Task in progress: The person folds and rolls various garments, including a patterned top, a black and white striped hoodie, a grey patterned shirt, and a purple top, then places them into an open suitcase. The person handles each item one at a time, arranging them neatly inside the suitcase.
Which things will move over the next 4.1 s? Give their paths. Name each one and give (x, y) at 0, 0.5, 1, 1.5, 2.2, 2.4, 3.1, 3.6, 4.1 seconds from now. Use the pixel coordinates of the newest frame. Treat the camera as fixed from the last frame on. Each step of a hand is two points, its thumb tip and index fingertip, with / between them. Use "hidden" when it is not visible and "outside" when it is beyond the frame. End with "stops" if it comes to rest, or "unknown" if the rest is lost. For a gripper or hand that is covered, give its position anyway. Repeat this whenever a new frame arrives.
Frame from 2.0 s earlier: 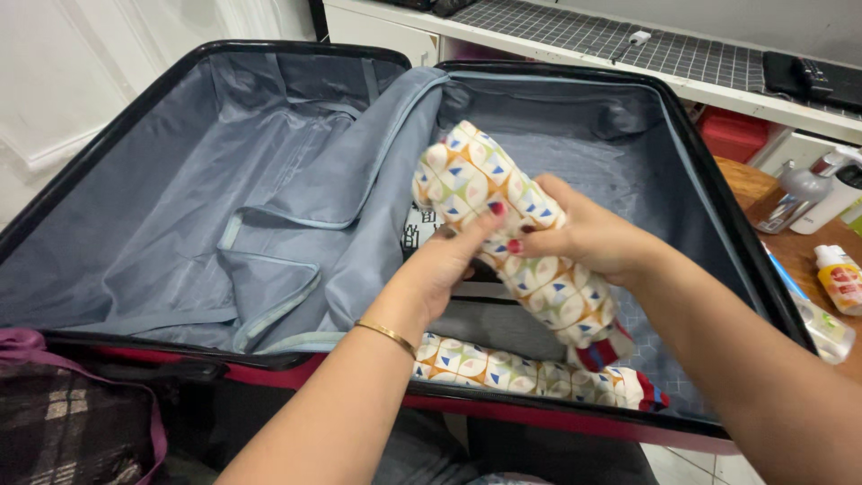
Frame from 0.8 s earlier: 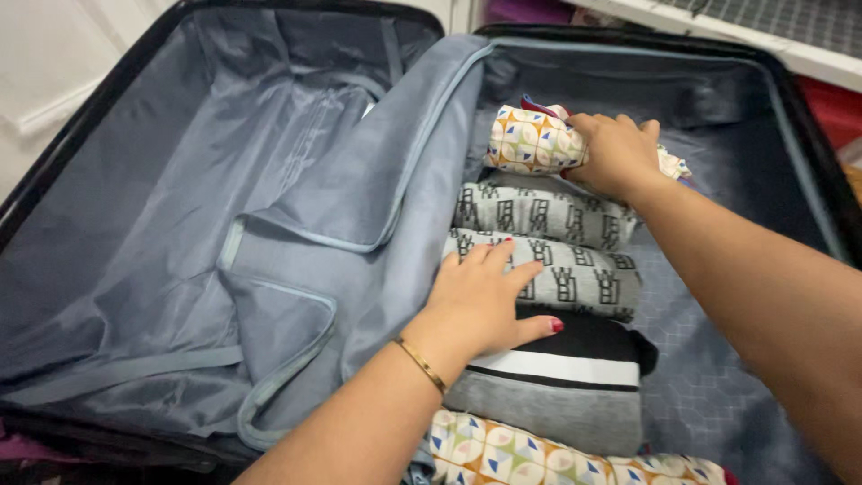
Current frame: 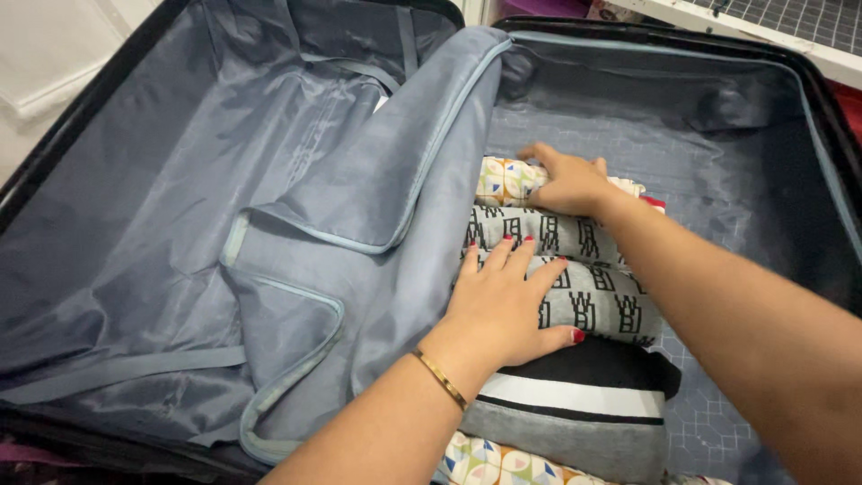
rolled cream top with colorful geometric pattern: (545, 186) (515, 202) (523, 197) (524, 187) (531, 186) (534, 191) (598, 210) stops
purple top with straps: (24, 455) (24, 455) (24, 455) (24, 455) (24, 455) (24, 455) (24, 455) outside outside
left hand: (572, 341)/(559, 260) (570, 340)/(559, 266) (565, 330)/(554, 266) (614, 366)/(570, 283) (588, 415)/(555, 325) (586, 434)/(552, 339) (160, 416)/(84, 353) outside outside
right hand: (526, 206)/(523, 160) (517, 211)/(509, 206) (527, 188)/(528, 188) (524, 183)/(528, 182) (533, 189)/(542, 165) (536, 194)/(546, 168) (157, 324)/(165, 285) outside/(2, 459) (32, 472)/(17, 365)

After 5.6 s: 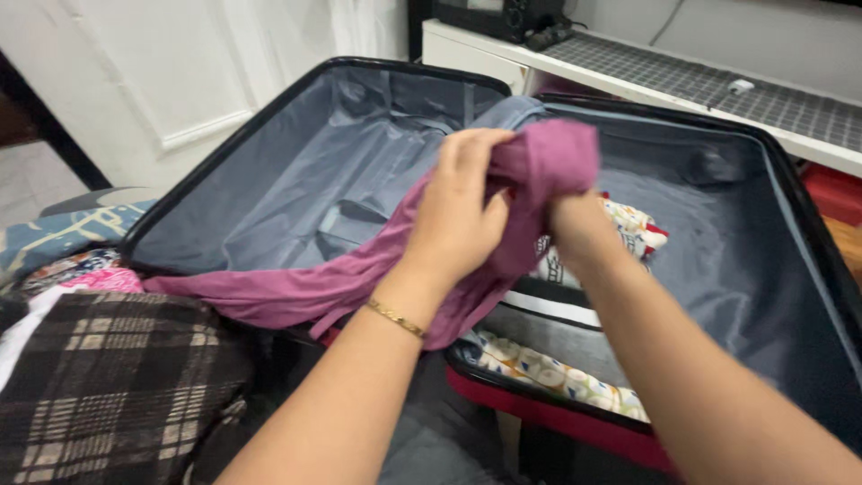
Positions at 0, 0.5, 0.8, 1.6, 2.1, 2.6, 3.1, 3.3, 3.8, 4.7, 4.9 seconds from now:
purple top with straps: (505, 222) (538, 218) (522, 211) (552, 209) (542, 213) (586, 204) (505, 197) (492, 200) (537, 210) (603, 226) (591, 244)
left hand: (502, 194)/(502, 135) (409, 177)/(401, 184) (359, 162)/(331, 157) (509, 255)/(505, 233) (524, 260)/(521, 240) (591, 234)/(573, 153) (431, 119)/(430, 118) (404, 112)/(403, 116) (543, 159)/(538, 115) (593, 207)/(607, 204) (643, 342)/(616, 321)
right hand: (536, 165)/(522, 151) (709, 164)/(701, 165) (719, 192)/(722, 187) (690, 165)/(690, 169) (666, 265)/(669, 262) (609, 178)/(583, 160) (591, 249)/(589, 202) (589, 225)/(593, 214) (521, 168)/(523, 136) (780, 120)/(783, 133) (814, 173)/(786, 196)

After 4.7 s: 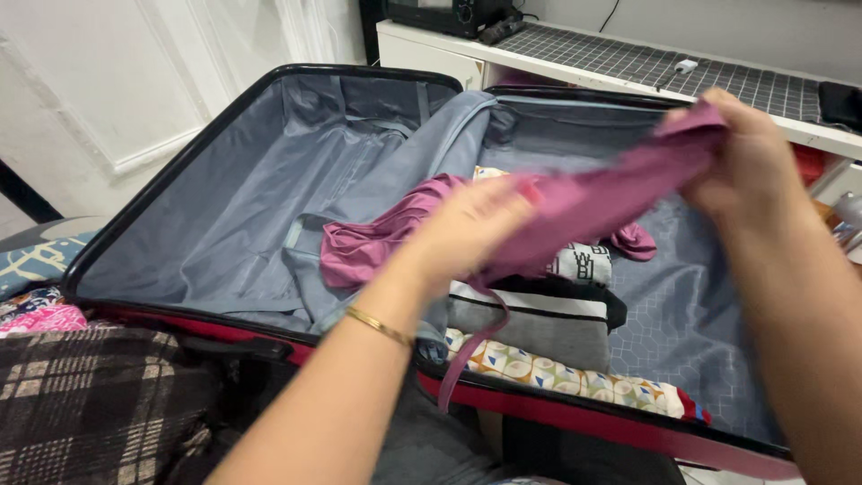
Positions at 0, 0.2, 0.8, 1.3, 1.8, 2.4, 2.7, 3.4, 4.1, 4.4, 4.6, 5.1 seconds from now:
purple top with straps: (552, 216) (545, 234) (536, 236) (545, 221) (610, 225) (611, 202) (570, 226) (517, 173) (547, 210) (520, 185) (510, 209) (459, 202)
left hand: (534, 200)/(549, 194) (599, 326)/(574, 307) (491, 254)/(506, 234) (556, 267)/(551, 261) (590, 205)/(583, 195) (566, 134)/(559, 147) (553, 196)/(524, 151) (304, 74)/(313, 86) (494, 211)/(482, 208) (398, 78)/(390, 102) (415, 147)/(390, 132) (227, 150)/(227, 141)
right hand: (706, 98)/(710, 110) (742, 146)/(720, 170) (583, 305)/(619, 313) (626, 254)/(625, 257) (678, 158)/(675, 165) (764, 79)/(774, 84) (677, 83)/(680, 92) (773, 6)/(779, 24) (731, 42)/(737, 53) (644, 126)/(670, 118) (649, 151)/(653, 130) (727, 138)/(739, 130)

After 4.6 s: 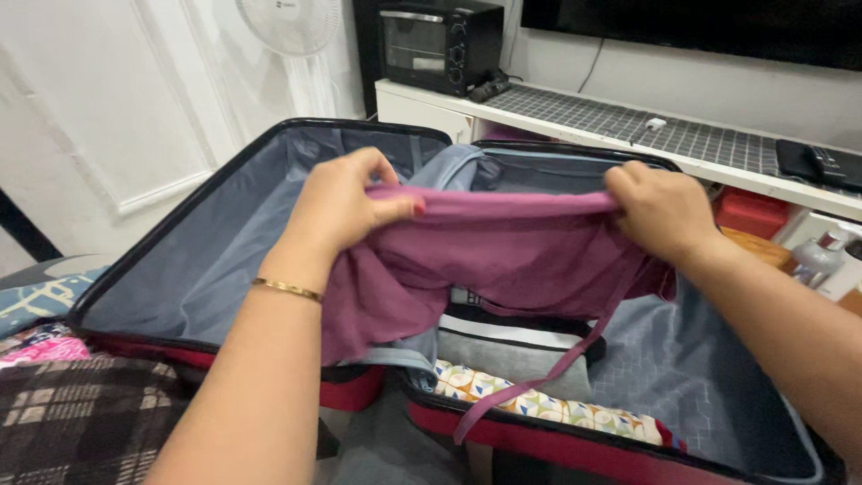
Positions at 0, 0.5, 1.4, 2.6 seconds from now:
purple top with straps: (492, 256) (445, 249) (456, 304) (474, 313)
left hand: (404, 200)/(382, 186) (234, 200)/(235, 192) (332, 244)/(342, 244) (473, 229)/(468, 214)
right hand: (615, 205)/(617, 188) (688, 194)/(698, 187) (596, 239)/(572, 222) (490, 208)/(475, 198)

